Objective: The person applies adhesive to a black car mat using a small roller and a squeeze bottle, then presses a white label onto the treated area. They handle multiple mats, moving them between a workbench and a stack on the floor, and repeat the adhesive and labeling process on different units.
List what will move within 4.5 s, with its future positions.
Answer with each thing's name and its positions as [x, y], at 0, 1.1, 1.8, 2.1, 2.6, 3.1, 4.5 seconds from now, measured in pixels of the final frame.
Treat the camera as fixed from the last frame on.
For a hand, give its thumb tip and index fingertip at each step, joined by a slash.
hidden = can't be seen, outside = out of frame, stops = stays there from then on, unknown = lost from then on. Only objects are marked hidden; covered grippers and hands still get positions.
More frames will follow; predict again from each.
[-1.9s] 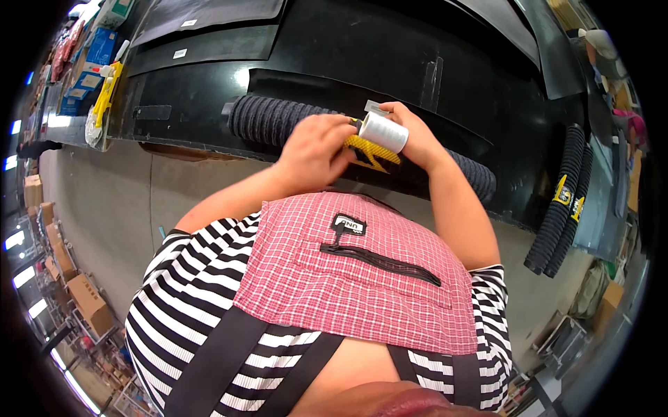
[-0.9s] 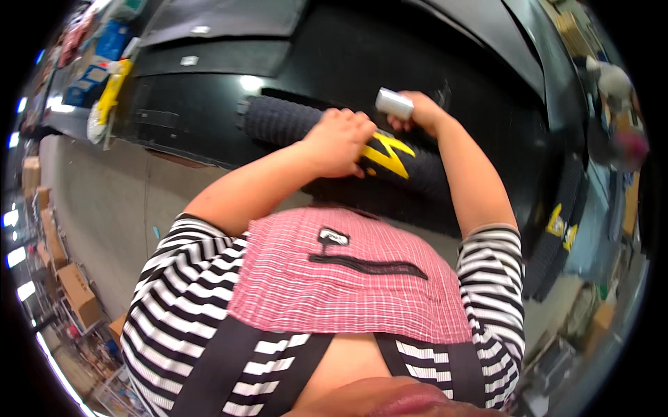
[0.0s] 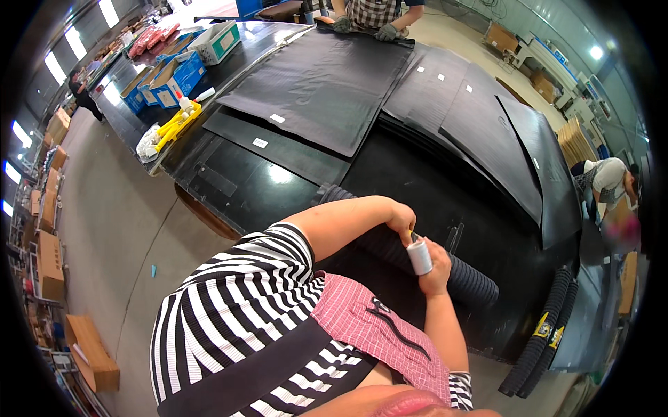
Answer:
small roll of clear wrapping film: [420, 257] [435, 229] [453, 194] [434, 277] [451, 183] [460, 204] [460, 284]
rolled ribbed mat with yellow print: [407, 245] [427, 209] [431, 207] [425, 256] [431, 214] [435, 202] [427, 234]
left hand: [407, 250]/[405, 235] [412, 225]/[421, 201] [410, 214]/[429, 191] [399, 262]/[400, 237] [407, 239]/[429, 208] [417, 209]/[428, 187] [417, 250]/[414, 217]
right hand: [418, 251]/[421, 241] [430, 225]/[430, 216] [446, 194]/[440, 191] [413, 279]/[420, 263] [449, 183]/[443, 179] [449, 204]/[442, 197] [450, 283]/[440, 279]

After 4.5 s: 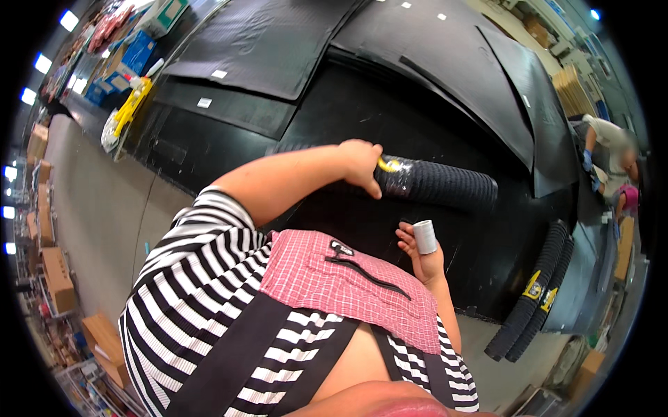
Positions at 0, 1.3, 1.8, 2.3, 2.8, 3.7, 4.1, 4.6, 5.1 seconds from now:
small roll of clear wrapping film: [425, 237] [463, 265] [463, 265] [463, 265] [463, 265] [463, 265] [463, 265] [469, 275] [371, 292]
rolled ribbed mat with yellow print: [388, 176] [433, 221] [518, 270] [524, 284] [558, 230] [409, 22] [421, 27] stops
rolled ribbed mat with yellow print: [531, 292] [531, 292] [531, 292] [528, 301] [563, 248] [436, 40] [455, 36] stops
rolled ribbed mat with yellow print: [548, 300] [548, 300] [542, 295] [532, 310] [575, 248] [464, 58] [470, 59] [478, 62] [478, 62]
left hand: [376, 195]/[372, 157] [397, 275]/[394, 219] [516, 289]/[508, 257] [516, 310]/[514, 275] [549, 265]/[551, 212] [421, 41]/[409, 12] [432, 46]/[430, 26] [372, 260]/[384, 252] [337, 298]/[350, 279]
right hand: [420, 231]/[409, 226] [512, 299]/[534, 304] [528, 305]/[539, 301] [522, 318]/[519, 304] [559, 263]/[545, 245] [462, 59]/[476, 57] [503, 99]/[504, 92] [460, 284]/[487, 264] [369, 293]/[388, 255]

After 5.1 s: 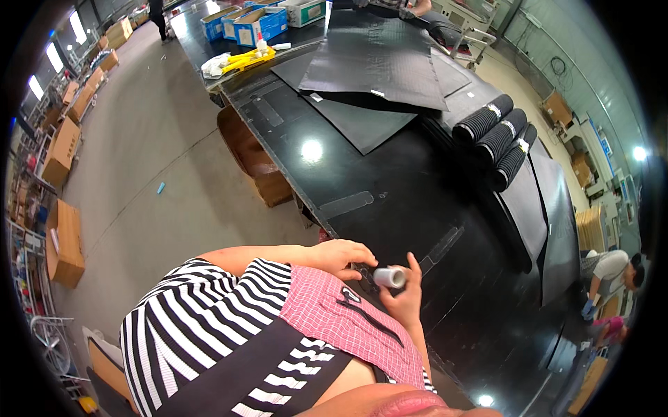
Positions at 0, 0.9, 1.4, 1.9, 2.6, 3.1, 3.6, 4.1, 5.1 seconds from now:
small roll of clear wrapping film: [389, 277] [190, 142] [251, 76] [248, 65] [211, 65] [209, 70] hidden hidden hidden
left hand: [357, 277]/[375, 263] [195, 160]/[198, 141] [206, 110]/[208, 102] [222, 87]/[222, 73] [220, 76]/[225, 62] [212, 93]/[217, 87] [228, 268]/[239, 282] [260, 386]/[265, 393] outside
right hand: [382, 286]/[411, 254] [204, 162]/[206, 129] [253, 86]/[263, 78] [252, 76]/[264, 73] [219, 88]/[231, 76] [229, 138]/[237, 134] [233, 316]/[244, 323] [193, 381]/[196, 386] outside

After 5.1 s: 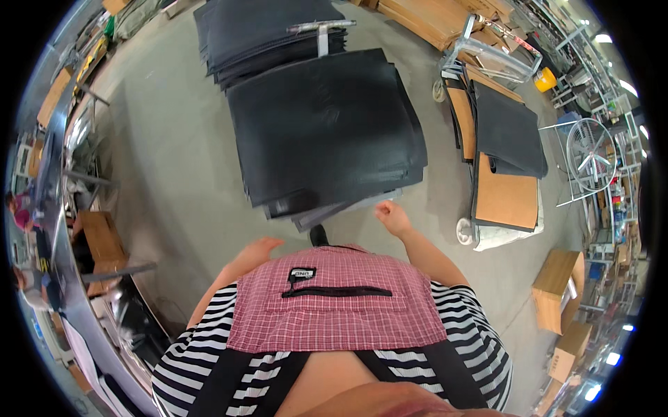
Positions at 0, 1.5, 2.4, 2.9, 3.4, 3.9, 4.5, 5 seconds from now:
bunch of flat black embossed mats: [326, 130] [322, 132] [339, 107] [272, 241] [153, 309] [86, 343] [138, 339] [136, 337]
left hand: [280, 259]/[282, 242] [355, 200]/[345, 201] [277, 130]/[274, 131] [235, 383]/[226, 372] outside unknown
right hand: [375, 213]/[377, 208] [384, 94]/[384, 99] [403, 35]/[394, 45] [380, 39]/[349, 49] [77, 191]/[86, 195] [47, 261]/[49, 258] [138, 312]/[142, 316] [126, 317]/[127, 312]

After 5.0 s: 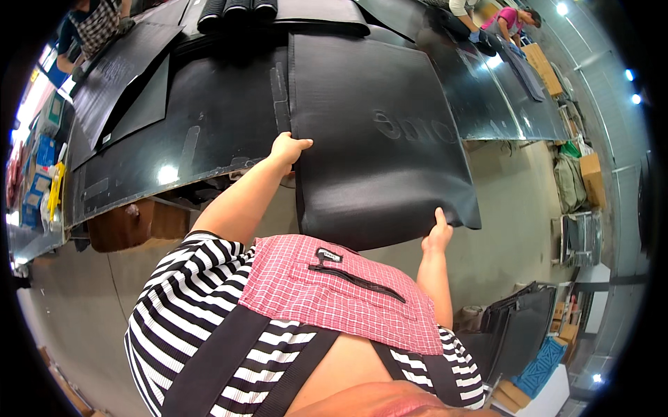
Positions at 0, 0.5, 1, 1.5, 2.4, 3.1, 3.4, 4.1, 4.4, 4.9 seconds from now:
bunch of flat black embossed mats: [376, 141] [387, 127] [392, 132] [394, 130] [293, 142] [264, 152] [273, 146] [264, 154] [270, 151] [280, 144]
left hand: [311, 142]/[291, 135] [323, 142]/[312, 126] [331, 132]/[315, 125] [340, 121]/[321, 121] [231, 97]/[227, 92] [189, 149]/[190, 151] [186, 149]/[187, 151] [178, 149]/[174, 151] [192, 135]/[189, 138] [217, 123]/[203, 127]
right hand: [438, 209]/[437, 207] [442, 197]/[439, 198] [450, 197]/[439, 191] [460, 192]/[446, 184] [368, 226]/[357, 217] [383, 225]/[375, 222] [396, 215]/[406, 217] [408, 208]/[399, 210] stops

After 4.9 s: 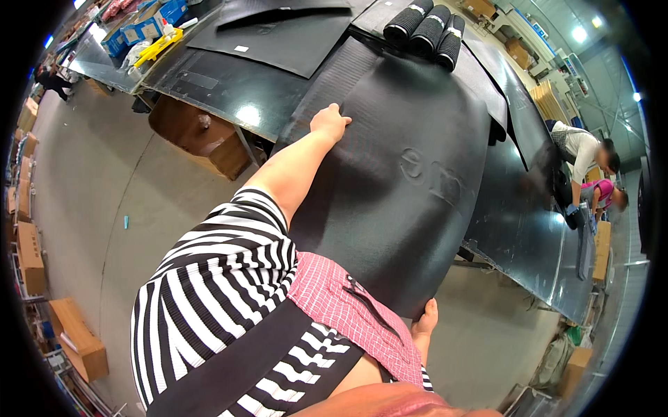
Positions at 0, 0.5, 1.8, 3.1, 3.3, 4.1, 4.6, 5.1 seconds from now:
bunch of flat black embossed mats: [386, 177] [378, 173] [377, 144] [383, 149] [388, 141] [353, 113] stops
left hand: [350, 118]/[336, 111] [339, 117]/[329, 111] [358, 157]/[360, 134] [364, 165]/[362, 133] [365, 165]/[363, 132] [191, 156]/[194, 146] [136, 112]/[139, 109] [120, 78]/[123, 76]
right hand: [434, 297]/[427, 292] [444, 244]/[447, 247] [421, 164]/[441, 153] [461, 149]/[481, 138] [402, 181]/[421, 154] [408, 189]/[424, 165] [307, 99]/[316, 82] [175, 72]/[174, 62]

